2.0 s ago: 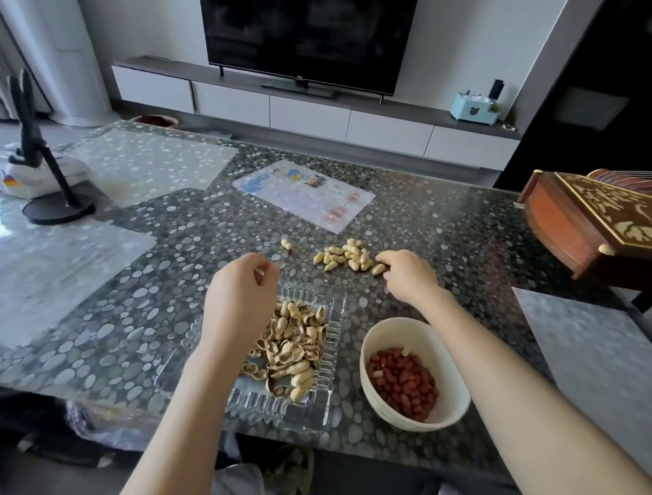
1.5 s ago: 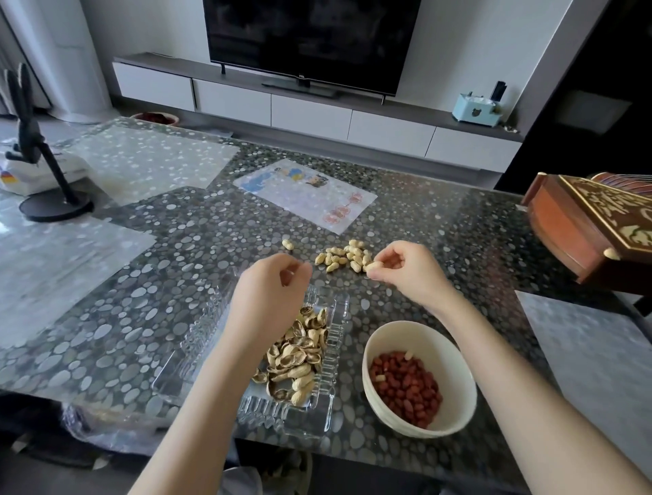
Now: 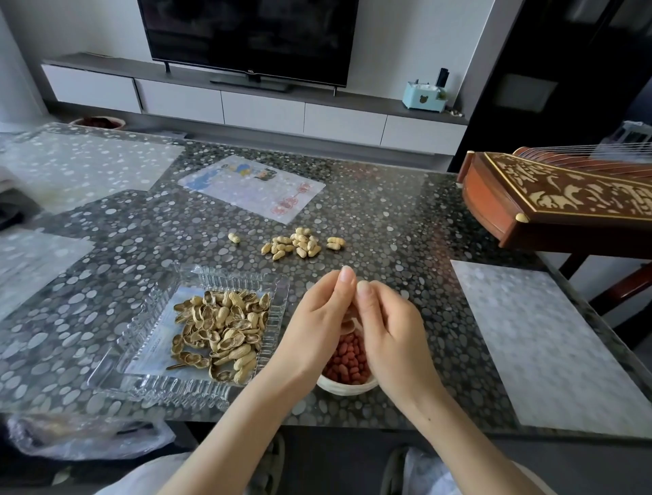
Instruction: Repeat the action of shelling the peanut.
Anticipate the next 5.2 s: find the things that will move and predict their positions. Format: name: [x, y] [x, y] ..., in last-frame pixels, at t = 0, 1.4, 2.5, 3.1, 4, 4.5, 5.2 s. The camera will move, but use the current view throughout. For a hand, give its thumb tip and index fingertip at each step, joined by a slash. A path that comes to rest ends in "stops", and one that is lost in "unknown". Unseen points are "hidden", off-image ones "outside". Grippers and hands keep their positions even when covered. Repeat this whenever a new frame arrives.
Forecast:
peanut in shell: hidden hidden [306, 246] [278, 244] hidden hidden [361, 300]
left hand: [357, 265]/[370, 299] [338, 277]/[311, 306] [210, 261]/[192, 284] [241, 238]/[231, 267] [350, 276]/[356, 316] [369, 277]/[363, 312] [359, 279]/[358, 312]
right hand: [358, 278]/[344, 312] [399, 276]/[392, 307] [302, 245]/[301, 242] [277, 247]/[273, 250] [349, 288]/[345, 321] [352, 282]/[355, 321] [371, 272]/[363, 320]

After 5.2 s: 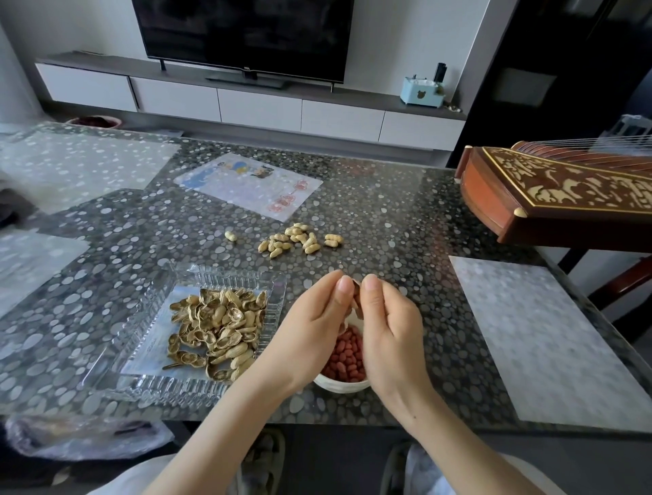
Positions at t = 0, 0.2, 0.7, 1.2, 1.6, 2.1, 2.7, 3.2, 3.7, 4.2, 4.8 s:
peanut in shell: [357, 297] [355, 292] [390, 278] [378, 278] hidden hidden hidden hidden hidden hidden hidden
peanut in shell: hidden hidden hidden hidden hidden hidden [308, 245] [307, 280] [331, 287] [333, 293] [340, 290]
left hand: [355, 276]/[354, 310] [349, 277]/[350, 311] [345, 276]/[340, 318] [286, 256]/[285, 289] [212, 273]/[201, 303] [198, 241]/[199, 249] [225, 240]/[228, 247] [298, 263]/[305, 291] [323, 292]/[334, 294] [336, 289]/[339, 296] [339, 263]/[343, 297]
right hand: [367, 269]/[359, 317] [365, 271]/[346, 310] [391, 267]/[391, 299] [383, 264]/[374, 303] [250, 280]/[268, 291] [293, 227]/[295, 216] [307, 245]/[303, 242] [290, 294]/[300, 280] [337, 288]/[330, 277] [331, 284]/[326, 312] [341, 277]/[320, 301]

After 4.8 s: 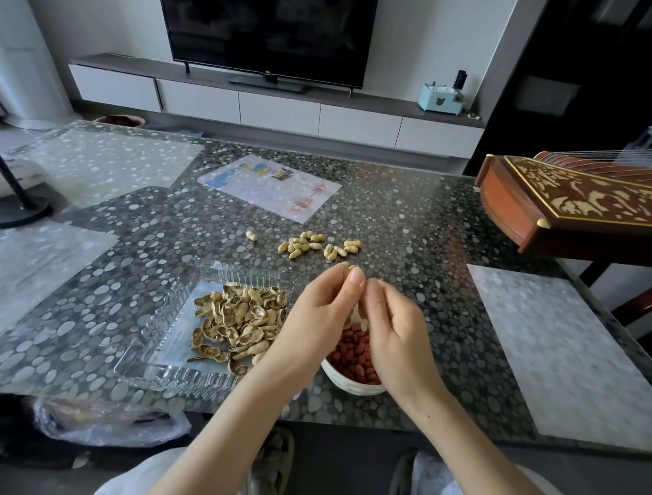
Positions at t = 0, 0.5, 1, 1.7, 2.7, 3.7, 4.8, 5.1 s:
peanut in shell: [365, 292] [370, 290] [396, 290] [322, 291] hidden hidden hidden hidden
peanut in shell: [350, 270] [350, 270] [350, 270] [350, 270] [348, 268] hidden [376, 299] [380, 306]
left hand: [367, 266]/[367, 299] [364, 271]/[368, 303] [374, 285]/[370, 319] [247, 262]/[235, 291] [252, 247]/[242, 270] [360, 281]/[346, 309] [369, 282]/[359, 312] [373, 289]/[364, 319]
right hand: [367, 280]/[345, 303] [382, 274]/[355, 308] [402, 278]/[409, 316] [320, 287]/[326, 302] [343, 274]/[356, 278] [351, 290]/[348, 323] [383, 280]/[363, 314] [378, 290]/[380, 318]

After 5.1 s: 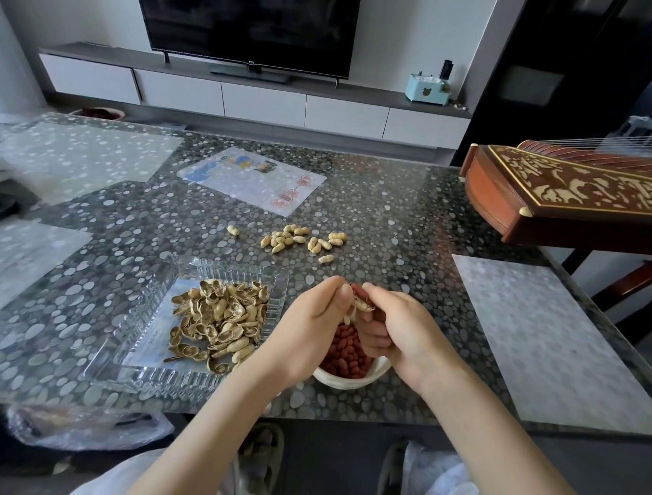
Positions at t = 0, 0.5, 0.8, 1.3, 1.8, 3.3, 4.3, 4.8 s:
peanut in shell: [362, 299] [355, 297] [346, 290] hidden hidden hidden hidden hidden
left hand: [352, 282]/[344, 313] [304, 261]/[306, 287] [259, 259]/[251, 287] [212, 250]/[199, 285] [218, 238]/[214, 266] [351, 259]/[352, 287] [350, 261]/[348, 293] [343, 272]/[344, 308]
right hand: [359, 283]/[360, 311] [361, 277]/[361, 312] [350, 278]/[351, 298] [256, 267]/[266, 290] [321, 256]/[331, 265] [353, 265]/[345, 301] [351, 273]/[342, 306] [352, 278]/[340, 315]

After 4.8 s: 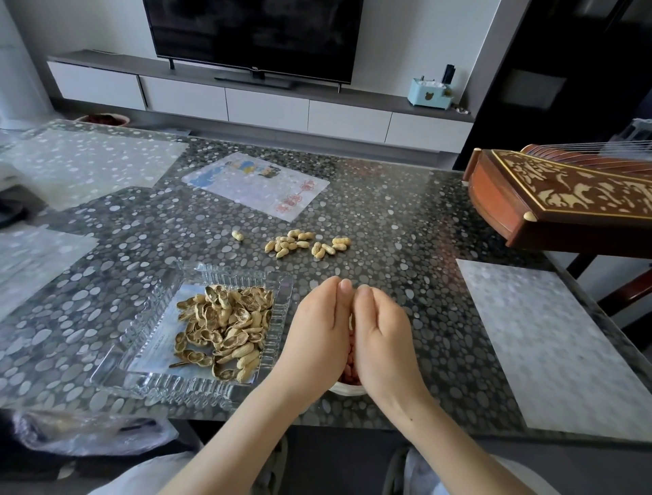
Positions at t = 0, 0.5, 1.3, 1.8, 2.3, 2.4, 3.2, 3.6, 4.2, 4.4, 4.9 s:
peanut in shell: hidden hidden [362, 289] [369, 292] [358, 283] [330, 275] hidden hidden hidden hidden hidden
peanut in shell: [328, 249] [328, 249] [328, 249] [328, 249] [328, 249] [328, 249] [329, 247] [331, 255] [334, 280] [341, 278] [353, 282]
left hand: [348, 278]/[349, 315] [351, 269]/[357, 305] [360, 278]/[370, 297] [356, 270]/[339, 315] [303, 264]/[306, 299] [265, 257]/[273, 281] [219, 231]/[228, 272] [222, 226]/[233, 259] [326, 258]/[325, 294] [340, 261]/[339, 290] [351, 278]/[344, 294]
right hand: [357, 284]/[345, 321] [359, 277]/[347, 311] [366, 275]/[353, 311] [373, 276]/[379, 319] [365, 267]/[358, 306] [336, 260]/[332, 297] [334, 246]/[331, 248] [320, 234]/[319, 240] [340, 271]/[328, 294] [350, 272]/[339, 285] [361, 268]/[352, 302]

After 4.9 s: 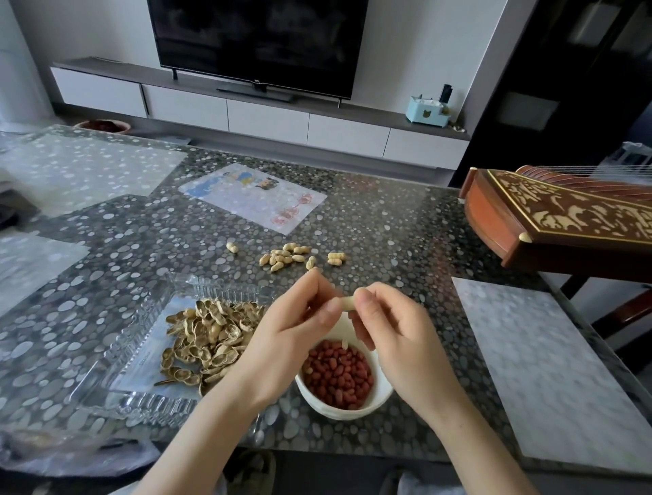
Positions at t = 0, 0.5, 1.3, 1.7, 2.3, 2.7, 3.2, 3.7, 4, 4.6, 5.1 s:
peanut in shell: [347, 303] hidden hidden hidden [359, 317] [361, 323] [367, 306] [241, 314] hidden hidden hidden
peanut in shell: [312, 270] [312, 270] [312, 270] [312, 270] [312, 270] [312, 270] [312, 270] [312, 270] [310, 271] [305, 266] [329, 322]
left hand: [345, 299]/[338, 315] [355, 293]/[348, 317] [353, 301]/[343, 315] [354, 292]/[353, 314] [352, 293]/[351, 331] [349, 297]/[349, 336] [327, 307]/[315, 340] [227, 286]/[207, 318] [204, 263]/[189, 266] [245, 258]/[244, 277] [320, 305]/[321, 337]
right hand: [356, 289]/[346, 323] [355, 283]/[340, 293] [339, 306]/[337, 335] [353, 295]/[352, 333] [371, 292]/[364, 339] [367, 304]/[370, 341] [374, 297]/[372, 330] [244, 307]/[251, 308] [320, 266]/[306, 262] [297, 264]/[302, 277] [318, 333]/[321, 321]

